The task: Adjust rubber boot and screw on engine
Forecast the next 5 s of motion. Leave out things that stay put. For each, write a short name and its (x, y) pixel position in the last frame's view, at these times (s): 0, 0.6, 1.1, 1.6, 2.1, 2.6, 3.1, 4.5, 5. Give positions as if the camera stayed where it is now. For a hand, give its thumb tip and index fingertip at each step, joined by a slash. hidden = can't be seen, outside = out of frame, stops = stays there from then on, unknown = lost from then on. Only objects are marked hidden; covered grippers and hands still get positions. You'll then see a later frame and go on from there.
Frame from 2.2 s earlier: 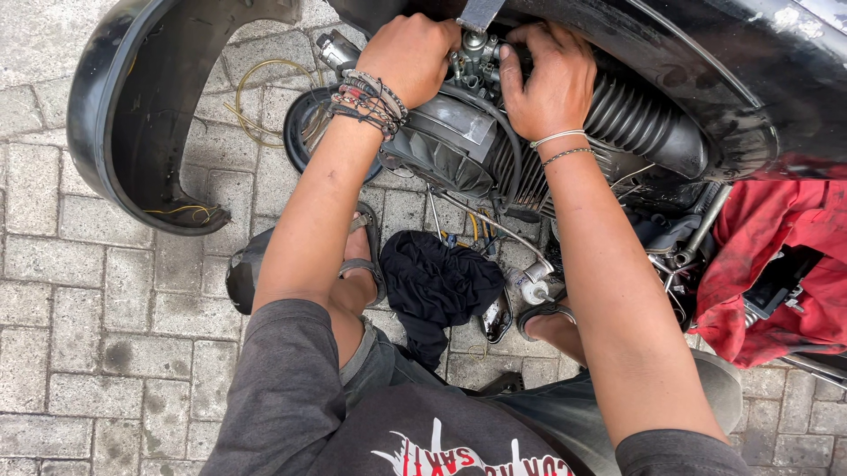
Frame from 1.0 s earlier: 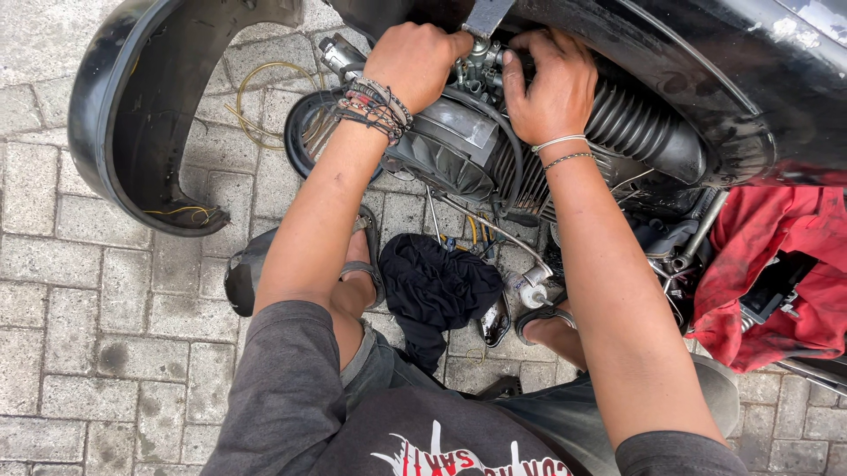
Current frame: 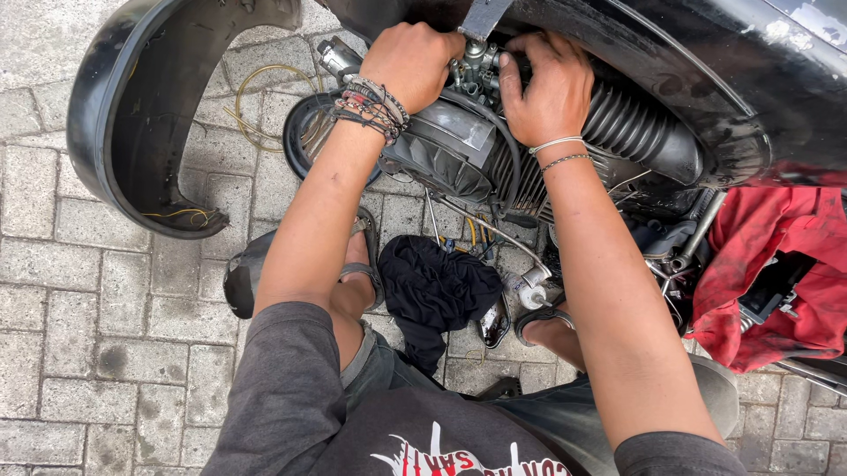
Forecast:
long metal screwdriver shaft: (433, 219) (433, 219) (433, 219) (433, 219) (433, 219) (433, 219) (433, 219) (431, 238) (450, 231)

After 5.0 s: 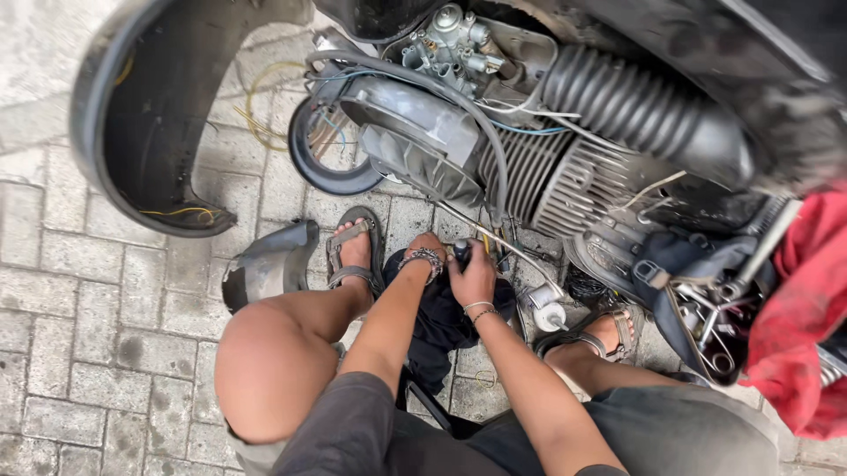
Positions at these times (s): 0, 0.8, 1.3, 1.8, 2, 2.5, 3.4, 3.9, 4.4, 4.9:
blue and white screwdriver handle: (462, 253) (717, 256) (759, 299) (756, 300) (745, 304) (793, 297) (774, 273) (760, 265) (704, 251) (718, 268)
long metal screwdriver shaft: (457, 234) (506, 215) (575, 215) (607, 214) (608, 217) (582, 204) (571, 195) (567, 207) (547, 210) (558, 229)
left hand: (439, 242)/(429, 250) (388, 237)/(397, 243) (454, 226)/(462, 232) (522, 230)/(512, 230) (548, 226)/(498, 234) (523, 219)/(490, 208) (528, 221)/(495, 209) (532, 218)/(459, 236) (546, 255)/(552, 229) (563, 278)/(570, 235)
right hand: (449, 259)/(466, 242) (726, 260)/(755, 236) (750, 266)/(773, 258) (744, 265)/(779, 258) (766, 275)/(769, 255) outside/(832, 264) outside/(836, 245) (833, 267)/(816, 242) (741, 249)/(756, 227) (715, 269)/(788, 239)

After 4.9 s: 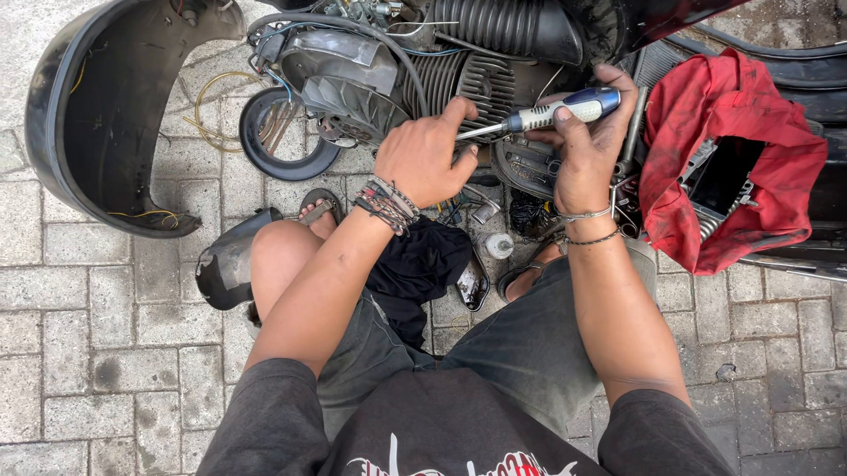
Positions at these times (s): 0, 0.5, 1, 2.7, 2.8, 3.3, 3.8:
blue and white screwdriver handle: (562, 111) (571, 107) (568, 118) outside outside outside outside
left hand: (468, 149)/(466, 117) (468, 127)/(442, 135) (475, 146)/(458, 139) outside outside outside outside
right hand: (559, 110)/(596, 78) (572, 104)/(620, 65) (564, 110)/(603, 85) outside outside outside outside

